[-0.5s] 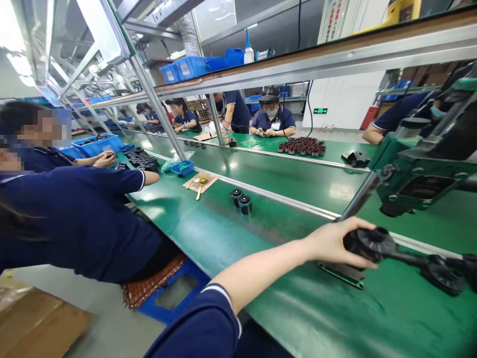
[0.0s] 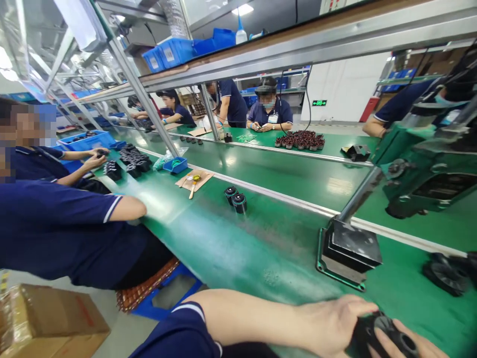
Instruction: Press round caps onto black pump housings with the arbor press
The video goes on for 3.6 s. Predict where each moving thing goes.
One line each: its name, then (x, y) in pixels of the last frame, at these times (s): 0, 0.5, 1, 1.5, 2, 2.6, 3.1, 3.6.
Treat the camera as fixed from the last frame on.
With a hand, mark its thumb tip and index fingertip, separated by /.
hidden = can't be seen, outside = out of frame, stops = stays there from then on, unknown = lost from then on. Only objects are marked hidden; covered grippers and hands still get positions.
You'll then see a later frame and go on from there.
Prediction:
black cylindrical pump housing: (364, 336) outside hidden hidden hidden hidden hidden hidden
black cylindrical pump housing: (239, 203) (239, 203) (293, 268) (344, 307) (351, 313) (338, 311) (341, 311) (341, 319)
black round cap with spout: (446, 273) (446, 273) (445, 278) (447, 356) (423, 355) (360, 299) (362, 301) (364, 307)
left hand: outside/(381, 309) (242, 193)/(251, 195) (302, 288)/(312, 265) (352, 343)/(361, 281) (359, 338)/(348, 279) (357, 333)/(353, 288) (359, 334)/(354, 287) (356, 333)/(362, 290)

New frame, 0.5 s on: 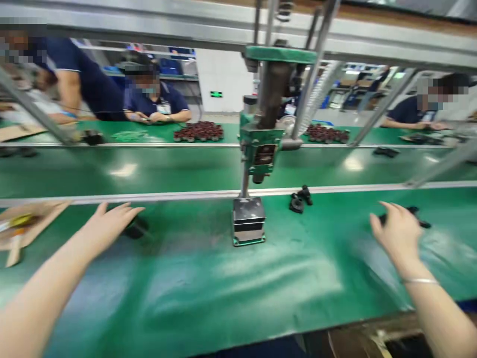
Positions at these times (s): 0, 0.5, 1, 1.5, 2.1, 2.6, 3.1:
black cylindrical pump housing: (388, 221) (410, 219) hidden hidden hidden hidden hidden
black cylindrical pump housing: (136, 228) (214, 264) (257, 265) (262, 265) (254, 271) (255, 269) (255, 276)
black round cap with spout: (297, 204) (296, 209) (303, 253) (295, 262) (258, 257) (260, 257) (262, 260)
left hand: (124, 216)/(144, 212) (219, 279)/(224, 251) (260, 291)/(258, 240) (265, 282)/(253, 243) (263, 280)/(256, 248) stops
right hand: (368, 214)/(378, 204) (295, 206)/(295, 202) (301, 256)/(303, 247) (293, 266)/(297, 258) (255, 263)/(263, 252) stops

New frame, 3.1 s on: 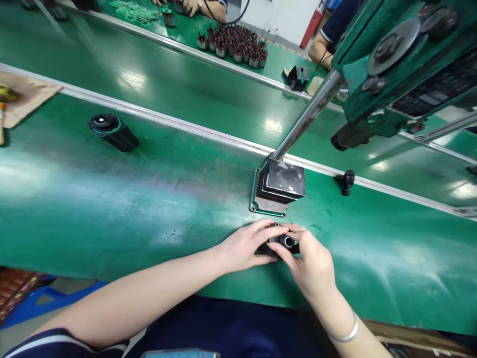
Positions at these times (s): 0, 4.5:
black cylindrical pump housing: (265, 248) outside
black round cap with spout: (285, 242) outside
black cylindrical pump housing: (114, 132) (149, 161)
left hand: (275, 259)/(284, 226) (159, 171)/(161, 152)
right hand: (274, 245)/(289, 236) (378, 205)/(391, 196)

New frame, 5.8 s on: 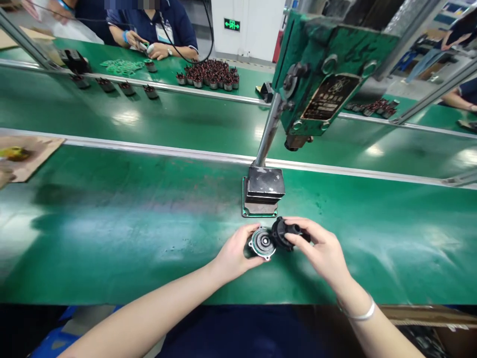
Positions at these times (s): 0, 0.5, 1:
black cylindrical pump housing: (262, 243) (254, 246) (253, 247)
black round cap with spout: (286, 234) (264, 240) (263, 240)
right hand: (288, 235)/(286, 224) (266, 248)/(265, 234) (266, 249)/(265, 235)

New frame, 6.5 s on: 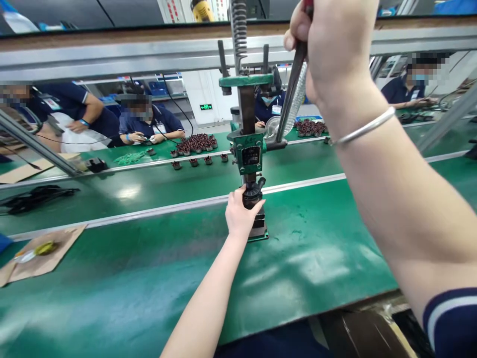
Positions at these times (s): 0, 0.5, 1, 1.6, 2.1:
black cylindrical pump housing: (252, 202) (252, 202) (249, 205) (287, 258) (371, 220)
black round cap with spout: (253, 189) (256, 191) (252, 194) (294, 253) (383, 214)
arbor press lever with red grip: (294, 80) (305, 94) (296, 88) (285, 80) (285, 80)
left hand: (262, 200)/(245, 187) (263, 206)/(249, 187) (261, 207)/(248, 188) (297, 263)/(292, 242) (329, 258)/(319, 228)
right hand: outside/(302, 22) outside unknown

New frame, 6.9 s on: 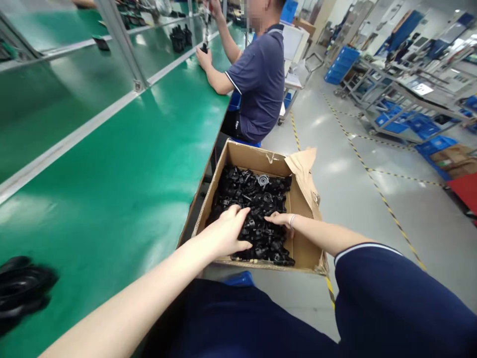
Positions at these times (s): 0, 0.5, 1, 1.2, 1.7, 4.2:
handful of black plastic caps: hidden (262, 242) (267, 246) (269, 249) (266, 245) (51, 210)
left hand: (249, 248)/(250, 210) (253, 265)/(252, 226) (259, 275)/(257, 233) (261, 274)/(263, 233) (258, 262)/(263, 226) (229, 192)/(226, 174)
right hand: (267, 218)/(273, 225) (269, 227)/(273, 247) (272, 227)/(272, 250) (268, 233)/(266, 251) (265, 229)/(260, 246) (243, 171)/(248, 169)

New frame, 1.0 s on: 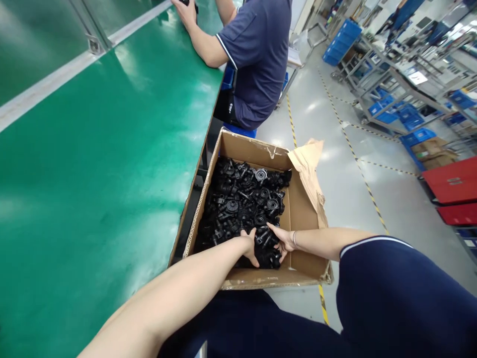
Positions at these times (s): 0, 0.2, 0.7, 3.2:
handful of black plastic caps: (265, 246) (268, 249) (265, 246) outside
left hand: (259, 279)/(254, 230) (261, 277)/(260, 230) (257, 265)/(261, 224) (230, 201)/(224, 175)
right hand: (269, 224)/(268, 245) (265, 230)/(263, 248) (263, 228)/(257, 245) (238, 163)/(244, 161)

